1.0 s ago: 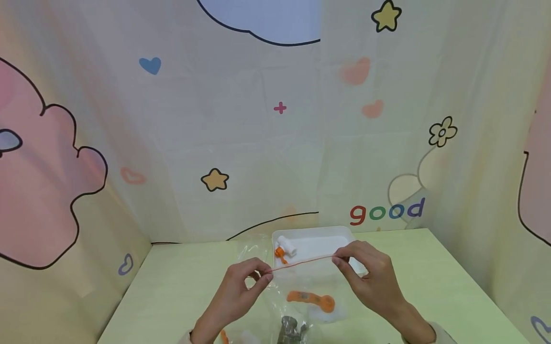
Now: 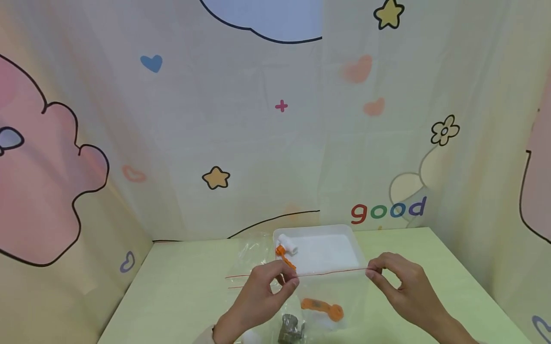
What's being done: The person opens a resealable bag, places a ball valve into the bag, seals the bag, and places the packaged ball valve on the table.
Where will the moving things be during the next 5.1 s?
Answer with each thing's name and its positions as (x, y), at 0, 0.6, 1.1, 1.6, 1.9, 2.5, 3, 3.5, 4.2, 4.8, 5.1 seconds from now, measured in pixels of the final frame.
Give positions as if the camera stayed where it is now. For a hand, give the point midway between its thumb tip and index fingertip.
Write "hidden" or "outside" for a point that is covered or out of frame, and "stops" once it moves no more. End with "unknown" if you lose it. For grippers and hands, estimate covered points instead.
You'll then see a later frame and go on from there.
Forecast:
sealed clear bag containing a ball valve: (330, 301) (352, 325) (365, 330) (355, 314) (354, 308) (347, 308) (338, 315) stops
left hand: (297, 275) (318, 302) (328, 306) (322, 280) (320, 272) (313, 270) (303, 259) (293, 258) (263, 249) (261, 262) (257, 266)
right hand: (362, 268) (385, 293) (392, 298) (373, 271) (367, 264) (360, 260) (349, 249) (328, 259) (316, 272) (317, 283) (318, 285)

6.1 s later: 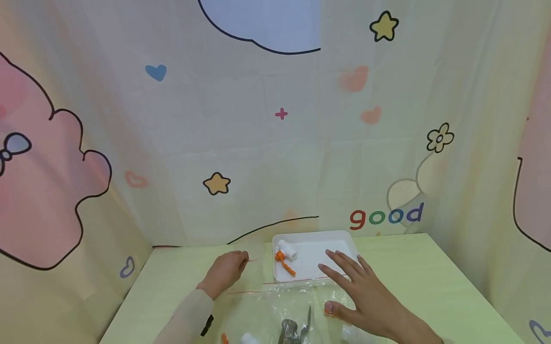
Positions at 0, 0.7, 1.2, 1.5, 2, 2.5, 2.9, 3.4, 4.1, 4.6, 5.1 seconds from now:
clear resealable bag with red strip: (253, 260) (248, 240) (256, 234) (264, 234) (274, 241) (286, 241) (282, 244) (287, 239) (284, 253) (268, 265) (251, 261)
left hand: (250, 259) (245, 238) (254, 234) (262, 235) (276, 241) (287, 248) (284, 251) (270, 252) (272, 253) (265, 255) (255, 257)
right hand: (320, 277) (315, 258) (305, 249) (293, 247) (287, 243) (294, 245) (307, 250) (321, 249) (307, 258) (303, 259) (301, 253)

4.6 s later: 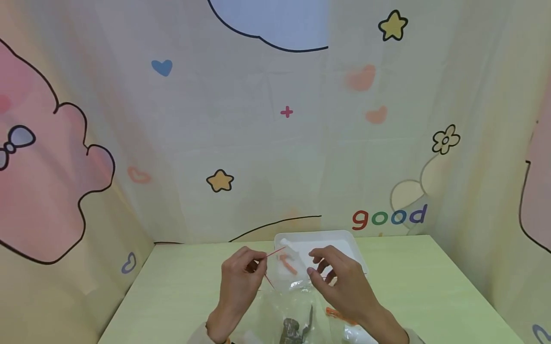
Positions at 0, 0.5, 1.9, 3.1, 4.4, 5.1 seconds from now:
clear resealable bag with red strip: (287, 268) (279, 273) (271, 278) (274, 279) (278, 274) (282, 271)
white ball valve with orange handle: (287, 255) (287, 255) (287, 255) (285, 250) (304, 245) (309, 227)
left hand: (269, 254) (259, 256) (254, 260) (257, 260) (264, 257) (268, 253)
right hand: (308, 259) (305, 253) (286, 256) (295, 256) (308, 231) (320, 224)

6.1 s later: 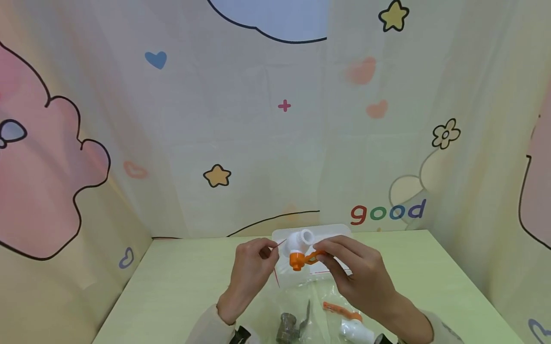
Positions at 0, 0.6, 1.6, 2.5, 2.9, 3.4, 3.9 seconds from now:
clear resealable bag with red strip: (292, 266) (293, 267) (291, 273) (289, 282) (288, 282) (288, 285) (290, 287)
white ball valve with orange handle: (300, 252) (297, 262) (290, 274) (283, 291) (282, 289) (279, 291) (288, 295)
right hand: (316, 249) (305, 254) (294, 262) (302, 262) (302, 275) (294, 266) (297, 256)

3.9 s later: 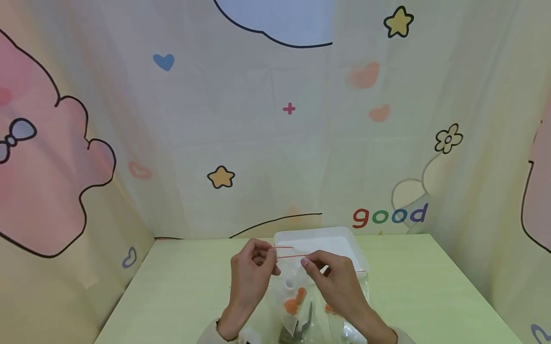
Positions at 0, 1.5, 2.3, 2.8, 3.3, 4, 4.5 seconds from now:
clear resealable bag with red strip: (294, 289) (303, 295) (303, 296) (302, 296) (304, 294) stops
white ball valve with orange handle: (293, 296) (306, 307) (305, 307) (302, 308) (304, 307) (303, 307) (308, 306)
left hand: (277, 244) (304, 260) (301, 262) (298, 263) (294, 264) (289, 267) (285, 269)
right hand: (301, 258) (308, 259) (309, 259) (309, 259) (312, 260) stops

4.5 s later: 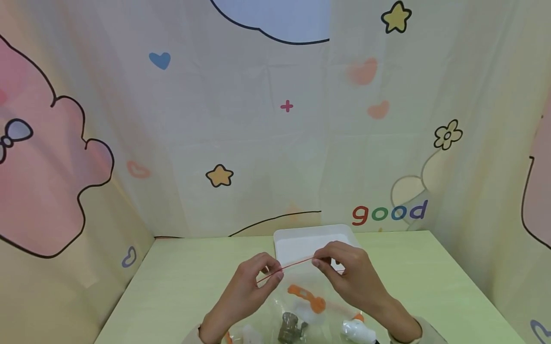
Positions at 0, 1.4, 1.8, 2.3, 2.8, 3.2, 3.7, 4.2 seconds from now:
clear resealable bag with red strip: (304, 292) (304, 292) (303, 291) (304, 291) (279, 290) (252, 299) (220, 309) (189, 321)
white ball valve with orange handle: (306, 304) (309, 302) (308, 303) (311, 301) (277, 297) (249, 306) (217, 315) (184, 330)
left hand: (283, 268) (273, 272) (271, 270) (270, 272) (250, 264) (225, 265) (194, 274) (167, 286)
right hand: (312, 258) (317, 255) (317, 252) (320, 253) (310, 258) (287, 267) (256, 279) (228, 298)

